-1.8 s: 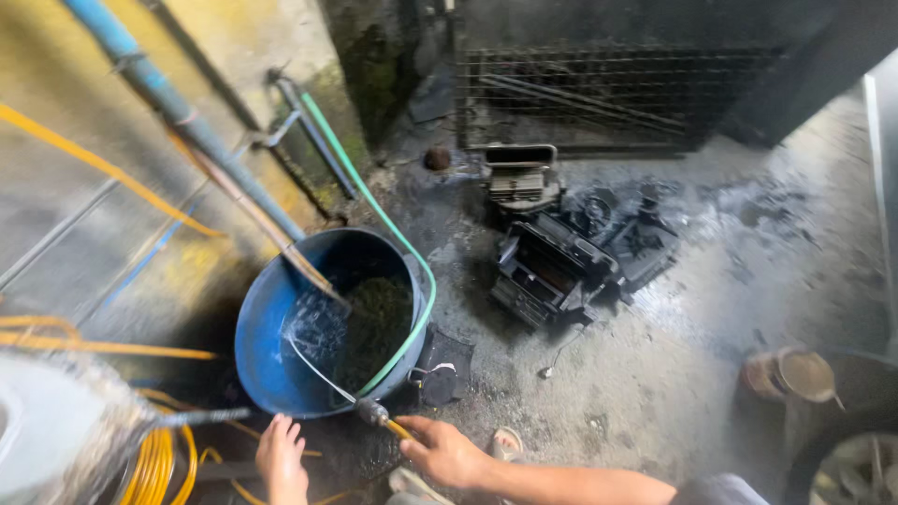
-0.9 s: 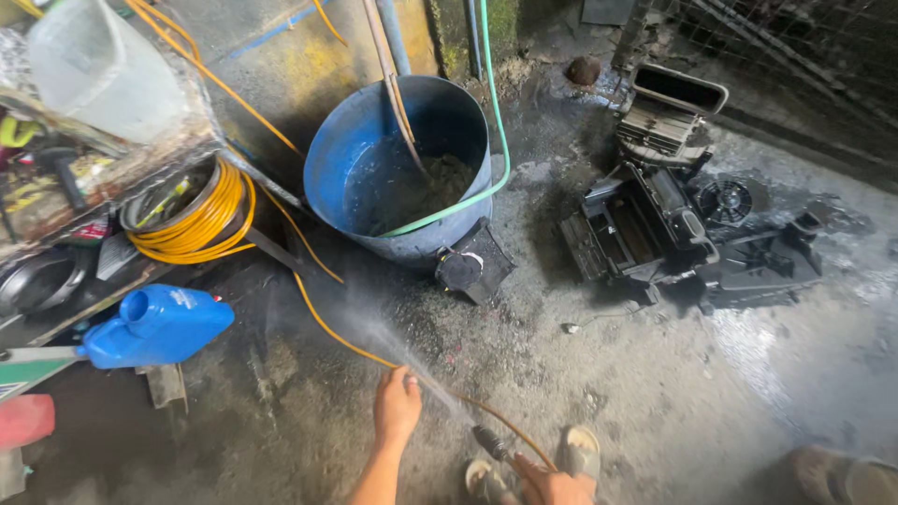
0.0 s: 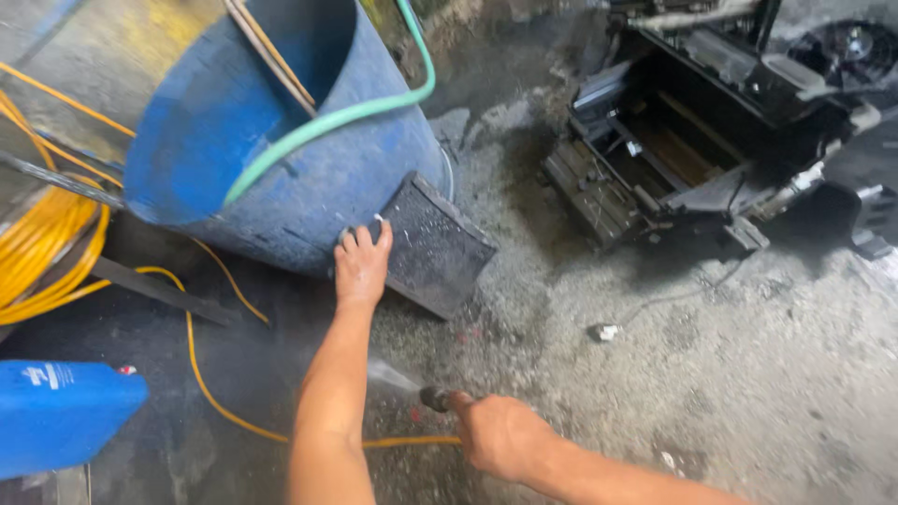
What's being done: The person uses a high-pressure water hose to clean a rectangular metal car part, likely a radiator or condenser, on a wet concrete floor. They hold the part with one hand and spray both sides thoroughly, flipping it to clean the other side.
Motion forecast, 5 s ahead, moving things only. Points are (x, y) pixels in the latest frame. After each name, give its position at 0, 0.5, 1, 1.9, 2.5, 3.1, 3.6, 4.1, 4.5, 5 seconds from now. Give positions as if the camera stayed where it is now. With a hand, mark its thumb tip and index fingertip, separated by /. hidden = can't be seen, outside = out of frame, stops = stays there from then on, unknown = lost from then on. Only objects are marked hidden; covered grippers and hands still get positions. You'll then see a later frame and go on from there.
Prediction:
rectangular finned metal evaporator core: (432, 248) (425, 236) (338, 328) (357, 390) (375, 393) (370, 405) (366, 405) (371, 397) (367, 365) (360, 356)
black spray nozzle with yellow hose: (439, 400) (424, 379) (516, 292) (520, 330) (554, 356) (594, 343) (613, 317) (537, 383) (575, 377) (564, 380)
left hand: (378, 246)/(385, 213) (342, 234)/(336, 207) (266, 344)/(235, 326) (318, 392)/(297, 382) (341, 398)/(322, 385) (337, 444)/(324, 398) (348, 442)/(357, 429) (312, 342)/(310, 327) (289, 327)/(285, 308) (274, 318)/(272, 310)
right hand: (472, 422)/(459, 393) (449, 403)/(450, 398) (540, 298)/(552, 315) (547, 353)/(545, 312) (582, 382)/(582, 339) (615, 369)/(603, 325) (647, 341)/(633, 301) (544, 398)/(554, 366) (589, 397)/(609, 388) (576, 413)/(592, 366)

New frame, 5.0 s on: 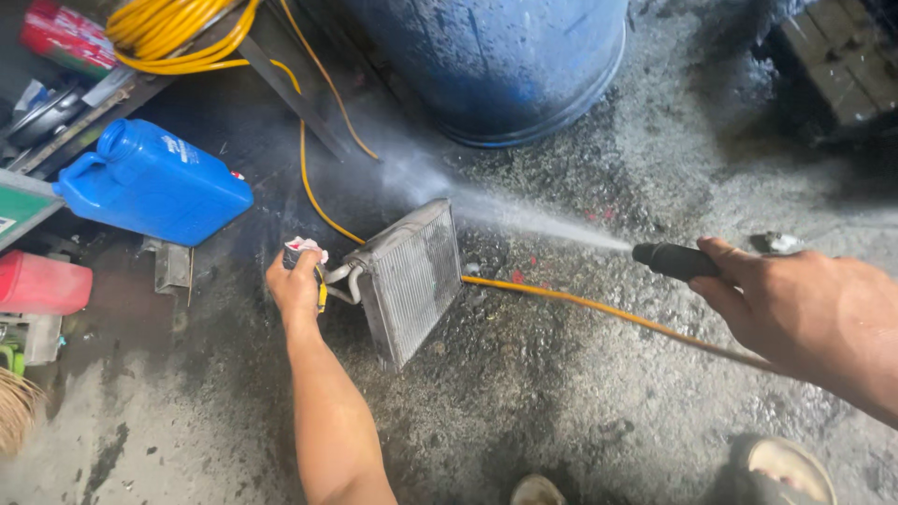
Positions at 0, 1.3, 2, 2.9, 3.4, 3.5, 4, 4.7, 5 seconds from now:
rectangular finned metal evaporator core: (411, 282) (403, 279) (407, 280) (402, 282) (401, 284) (400, 284) (401, 285) (425, 215) (433, 225)
black spray nozzle with yellow hose: (676, 261) (620, 398) (612, 351) (613, 285) (600, 298) (595, 302) (603, 300) (636, 250) (688, 223)
left hand: (314, 249)/(310, 242) (292, 272)/(290, 268) (303, 264)/(302, 256) (296, 272)/(295, 266) (297, 268)/(296, 262) (297, 268)/(297, 262) (299, 267)/(297, 260) (353, 175)/(346, 179) (362, 164)/(358, 160)
right hand: (700, 290)/(709, 244) (662, 438)/(634, 371) (667, 421)/(644, 347) (659, 340)/(633, 276) (655, 350)/(624, 300) (655, 353)/(615, 298) (657, 344)/(617, 284) (672, 286)/(673, 232) (708, 239)/(717, 214)

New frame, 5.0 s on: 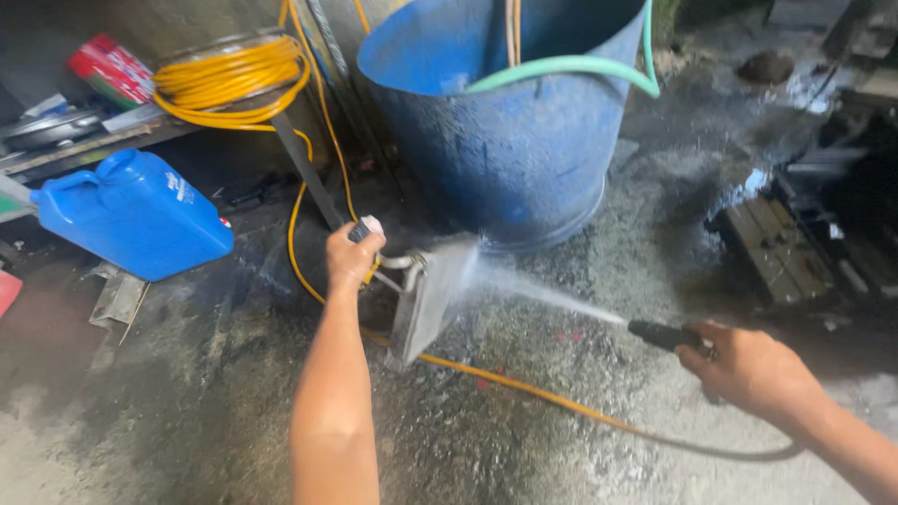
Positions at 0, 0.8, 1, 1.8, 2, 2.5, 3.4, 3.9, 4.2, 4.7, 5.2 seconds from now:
rectangular finned metal evaporator core: (432, 300) (450, 289) (449, 287) (447, 289) (448, 288) (450, 290) (450, 291) (448, 292) (446, 291) (432, 291) (430, 291)
black spray nozzle with yellow hose: (665, 337) (671, 368) (662, 375) (657, 377) (654, 383) (639, 393) (618, 400) (617, 398) (629, 364) (650, 329) (627, 348)
left hand: (380, 234)/(376, 230) (383, 239)/(381, 232) (381, 240)/(380, 236) (384, 236)/(382, 232) (384, 234)/(384, 229) (387, 232)/(386, 224) (390, 232)/(388, 226) (387, 234)/(385, 227) (381, 237)/(380, 232) (361, 245)/(360, 241) (354, 252)/(353, 247)
right hand: (683, 354)/(690, 333) (683, 389)/(689, 361) (679, 397)/(684, 369) (666, 397)/(669, 369) (663, 403)/(665, 372) (650, 421)/(652, 382) (633, 433)/(630, 385) (633, 428)/(628, 381) (641, 385)/(640, 349) (657, 352)/(667, 319) (646, 383)/(645, 334)

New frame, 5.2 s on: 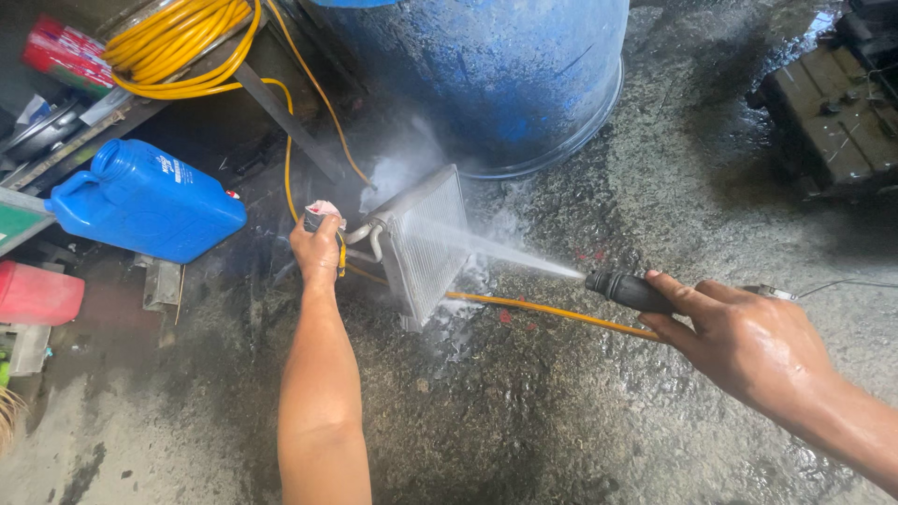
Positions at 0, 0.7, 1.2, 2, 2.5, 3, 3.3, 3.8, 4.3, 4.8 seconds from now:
rectangular finned metal evaporator core: (422, 245) (421, 246) (422, 244) (427, 236) (431, 232) (430, 237) (421, 245) (443, 267) (478, 248) (449, 253)
black spray nozzle with yellow hose: (629, 292) (632, 296) (626, 329) (534, 328) (530, 355) (541, 295) (600, 238) (608, 249) (609, 342) (596, 195)
left hand: (334, 216)/(333, 210) (333, 215)/(331, 212) (331, 213)/(330, 209) (342, 195)/(341, 191) (347, 187)/(345, 187) (345, 192)/(343, 187) (330, 210)/(330, 205) (366, 279)/(361, 273) (429, 281)/(418, 273) (396, 313)/(386, 308)
right hand: (651, 329)/(650, 274) (648, 333)/(650, 275) (653, 368)/(639, 308) (602, 384)/(552, 314) (590, 407)/(550, 347) (603, 342)/(558, 277) (616, 257)/(626, 229) (632, 272)/(634, 237) (633, 367)/(643, 329) (604, 208)/(637, 212)

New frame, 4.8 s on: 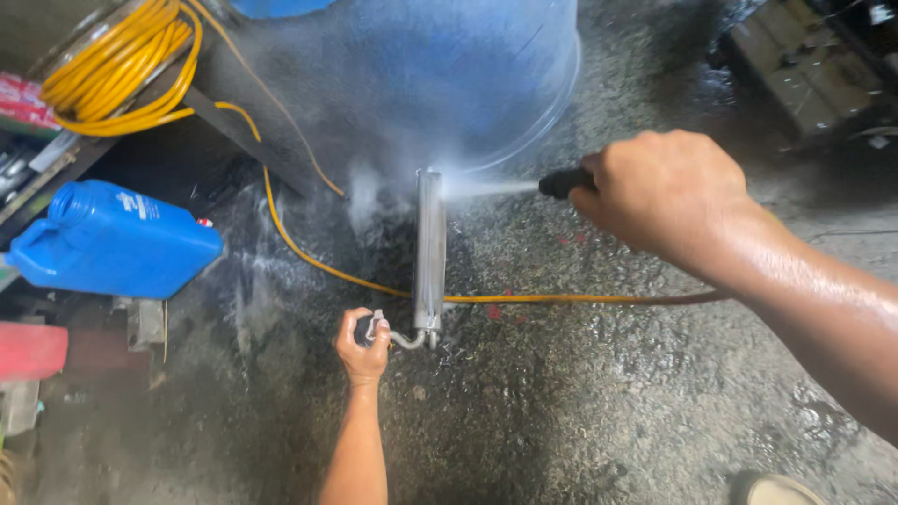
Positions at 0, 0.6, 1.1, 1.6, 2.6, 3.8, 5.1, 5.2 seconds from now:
rectangular finned metal evaporator core: (429, 252) (407, 257) (390, 263) (410, 281) (394, 301) (408, 282) (456, 277) (456, 283)
black spray nozzle with yellow hose: (567, 184) (574, 189) (601, 203) (632, 207) (650, 215) (631, 190) outside outside
left hand: (383, 321)/(372, 318) (361, 326)/(342, 313) (296, 322)/(310, 329) (360, 340)/(355, 346) (337, 284)/(327, 277) (341, 287)/(323, 282) (384, 264)/(369, 245) (384, 261)/(369, 242)
right hand: (576, 197)/(611, 197) (584, 204)/(600, 199) (612, 221)/(620, 207) (643, 224)/(654, 213) (680, 243)/(674, 209) (650, 205)/(676, 213) outside outside

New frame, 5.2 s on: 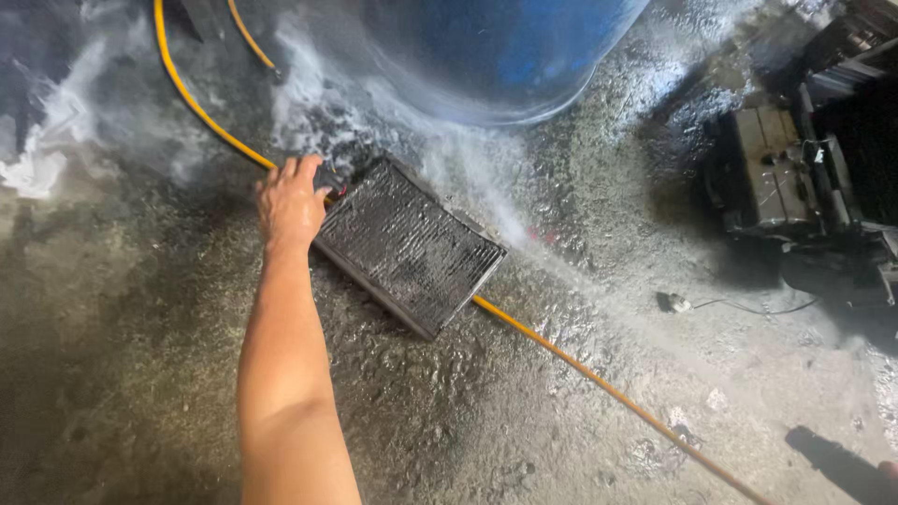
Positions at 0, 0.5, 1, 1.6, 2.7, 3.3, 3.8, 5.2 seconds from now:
black spray nozzle with yellow hose: (836, 466) (834, 438) (807, 428) (777, 403) (680, 321) (667, 296) (653, 282) (603, 250)
right hand: (816, 441)/(838, 398) (815, 443)/(835, 401) (803, 440)/(818, 399) (796, 440)/(806, 397) (703, 362)/(687, 302) (699, 339)/(685, 278) (682, 326)/(668, 266) (627, 291)/(614, 233)

